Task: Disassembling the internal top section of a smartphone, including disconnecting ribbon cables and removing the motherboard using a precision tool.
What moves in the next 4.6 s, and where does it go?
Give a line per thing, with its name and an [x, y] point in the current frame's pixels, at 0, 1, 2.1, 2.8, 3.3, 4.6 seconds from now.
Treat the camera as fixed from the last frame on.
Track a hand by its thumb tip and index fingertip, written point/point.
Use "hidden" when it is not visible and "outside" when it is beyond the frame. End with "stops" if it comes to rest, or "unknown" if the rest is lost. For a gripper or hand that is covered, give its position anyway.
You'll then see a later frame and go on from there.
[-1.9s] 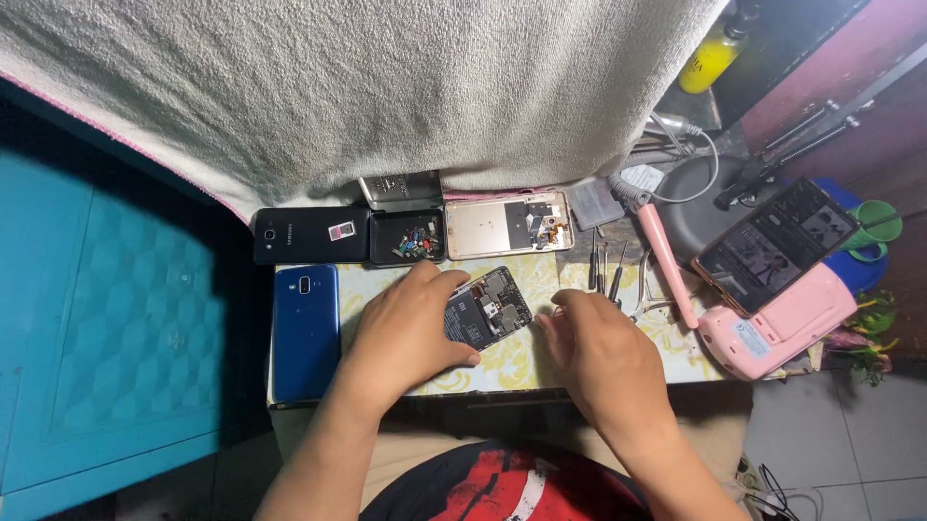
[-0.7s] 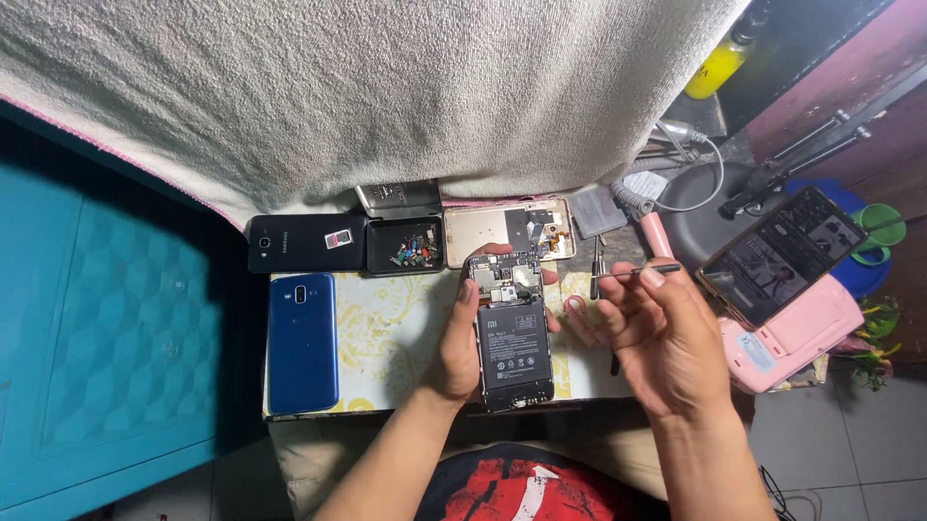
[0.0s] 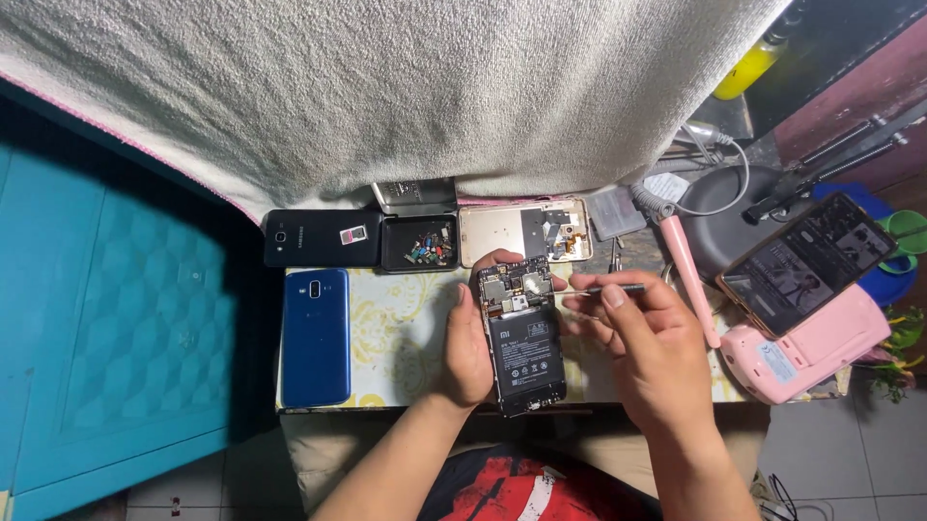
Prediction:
small black precision screwdriver: [601, 289] [612, 301] [551, 306] stops
left hand: [467, 290]/[522, 265] [471, 283]/[514, 261] [474, 284]/[513, 257] [476, 284]/[516, 259] [485, 278]/[527, 251] [488, 284]/[534, 245]
right hand: [609, 291]/[601, 286] [604, 305]/[605, 295] [556, 317]/[561, 308] [550, 321]/[554, 310] [565, 323]/[553, 306] [568, 314]/[564, 305]

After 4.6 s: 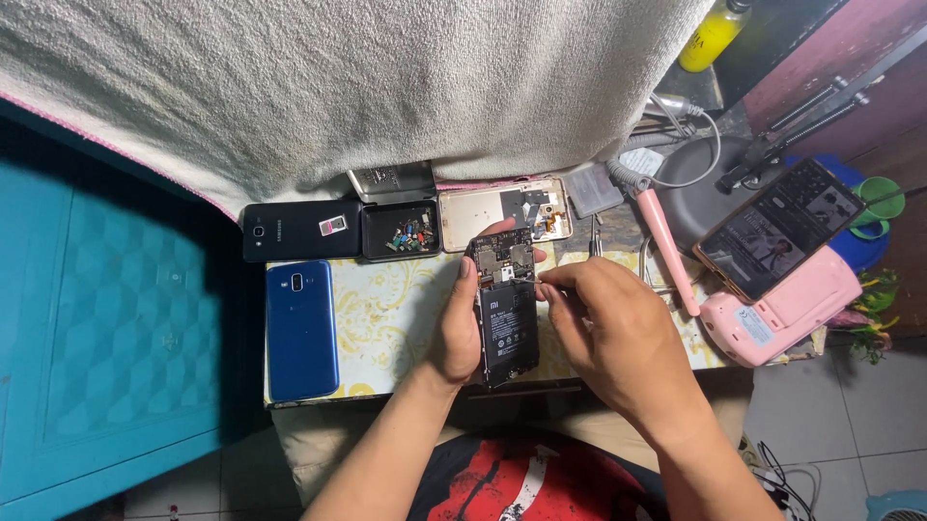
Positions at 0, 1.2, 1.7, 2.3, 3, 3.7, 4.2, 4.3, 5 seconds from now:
small black precision screwdriver: [532, 281] [521, 276] hidden hidden [513, 272] hidden hidden hidden [515, 261]
left hand: [468, 263]/[514, 223] [470, 256]/[511, 222] [469, 256]/[513, 220] [461, 250]/[501, 213] [461, 254]/[499, 219] [467, 254]/[500, 215] [462, 246]/[501, 208] [461, 246]/[497, 210] [453, 250]/[488, 212]
right hand: [549, 289]/[545, 280] [535, 279]/[548, 296] [538, 295]/[548, 285] [528, 264]/[528, 256] [532, 266]/[543, 296] [512, 265]/[514, 299] [523, 289]/[534, 293] [529, 277]/[540, 286] [533, 264]/[524, 253]

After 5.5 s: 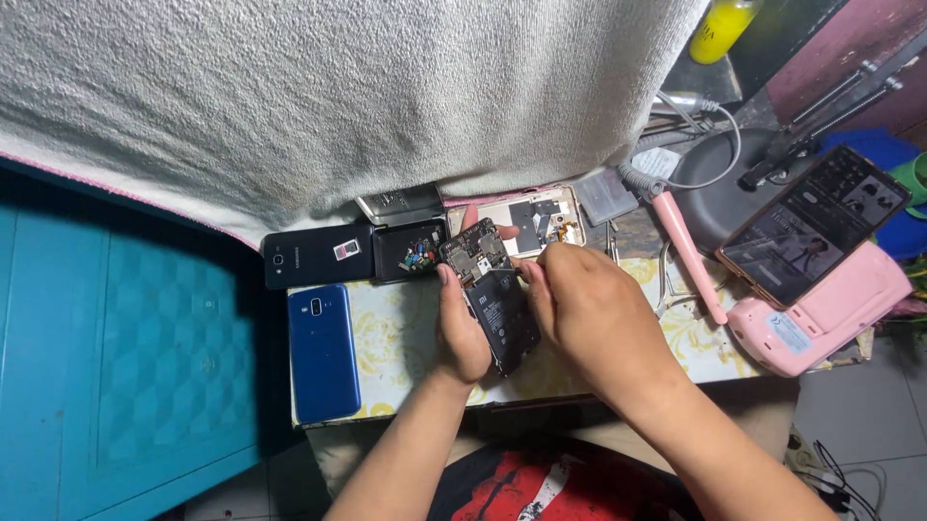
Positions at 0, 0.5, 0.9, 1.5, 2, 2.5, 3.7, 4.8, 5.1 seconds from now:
left hand: [442, 266]/[473, 211] [441, 264]/[472, 209] [446, 264]/[481, 219] [455, 251]/[472, 203] [440, 258]/[484, 214] [434, 247]/[487, 211] [449, 249]/[467, 200] [449, 256]/[485, 208] [448, 256]/[481, 205]
right hand: [530, 268]/[549, 282] [527, 275]/[538, 273] [534, 262]/[547, 267] [508, 272]/[519, 272] [520, 271]/[537, 283] [508, 263]/[488, 248] [541, 260]/[523, 230] [520, 264]/[531, 235] [545, 262]/[542, 217]

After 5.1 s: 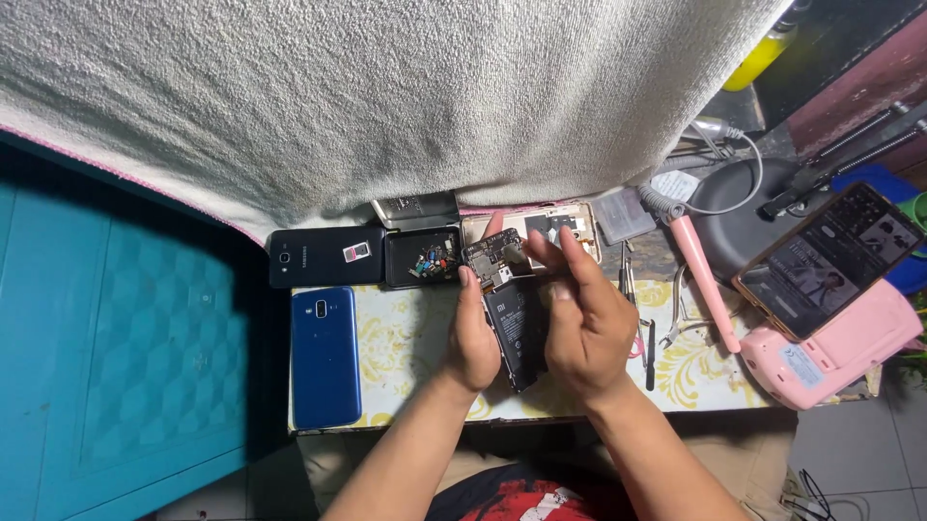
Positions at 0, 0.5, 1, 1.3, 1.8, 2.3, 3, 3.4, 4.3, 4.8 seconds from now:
opened smartphone with exposed battery and motherboard: [511, 308] [512, 308] [514, 309] [512, 309] [511, 309] [510, 309] [509, 309] [510, 309] [515, 346] [491, 345]
small black precision screwdriver: [536, 275] [535, 278] [555, 270] [550, 272] [549, 271] [552, 269] [552, 269] [551, 270] [583, 245] [580, 251]
left hand: [465, 267]/[500, 216] [465, 270]/[502, 220] [463, 271]/[503, 217] [463, 271]/[500, 218] [459, 268]/[506, 218] [459, 268]/[505, 218] [458, 267]/[504, 218] [457, 268]/[505, 218] [459, 288]/[515, 246] [420, 300]/[474, 247]
right hand: [566, 280]/[566, 234] [552, 274]/[569, 246] [556, 283]/[585, 246] [565, 279]/[576, 252] [568, 276]/[576, 253] [571, 275]/[576, 256] [572, 277]/[577, 257] [571, 276]/[575, 256] [596, 256]/[604, 243] [590, 260]/[606, 250]

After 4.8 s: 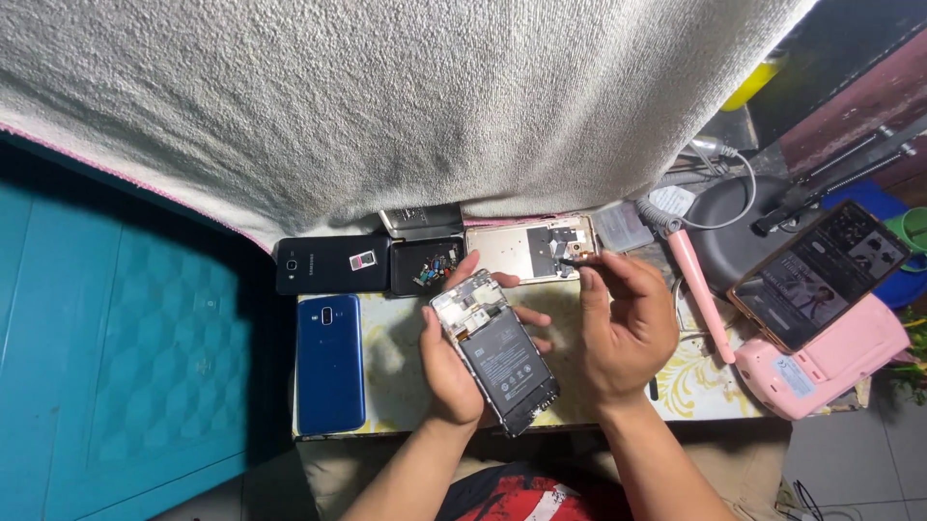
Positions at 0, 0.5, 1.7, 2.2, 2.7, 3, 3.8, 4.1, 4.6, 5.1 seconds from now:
opened smartphone with exposed battery and motherboard: [495, 352] [513, 341] stops
small black precision screwdriver: [582, 262] [625, 311] [560, 315] [557, 309] [556, 308] [557, 309] [552, 302] [547, 307] [544, 286] [550, 306]
left hand: [427, 308]/[479, 257] [480, 302]/[516, 258] [525, 335]/[508, 261] [521, 334]/[508, 260] [526, 338]/[509, 256] [524, 335]/[508, 257] [526, 332]/[511, 259] [521, 329]/[507, 262] [523, 324]/[506, 260] [533, 319]/[512, 261]
right hand: [592, 271]/[607, 262] [627, 328]/[628, 310] [582, 318]/[593, 289] [577, 312]/[589, 284] [579, 312]/[586, 286] [576, 314]/[583, 287] [565, 303]/[575, 308] [563, 304]/[587, 334] [569, 287]/[578, 325] [564, 298]/[572, 312]

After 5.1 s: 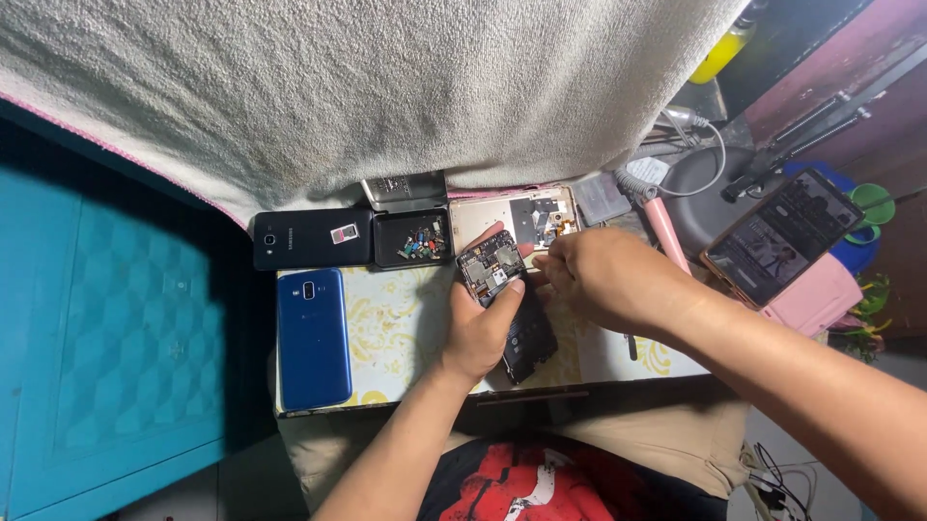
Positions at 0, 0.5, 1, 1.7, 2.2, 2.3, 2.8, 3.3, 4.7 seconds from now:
small black precision screwdriver: [536, 271] [530, 268] [540, 267] [529, 249] [534, 247] [538, 248] stops
left hand: [520, 283]/[498, 227] [513, 282]/[491, 226] [511, 279]/[499, 223] [499, 271]/[483, 224] [503, 268]/[489, 220] stops
right hand: [550, 261]/[557, 277] [542, 271]/[549, 265] [556, 269]/[553, 262] [533, 262]/[559, 255] [539, 256]/[558, 244] [543, 259]/[557, 252] [552, 254]/[561, 243] [557, 249]/[568, 236] [554, 255]/[562, 246]

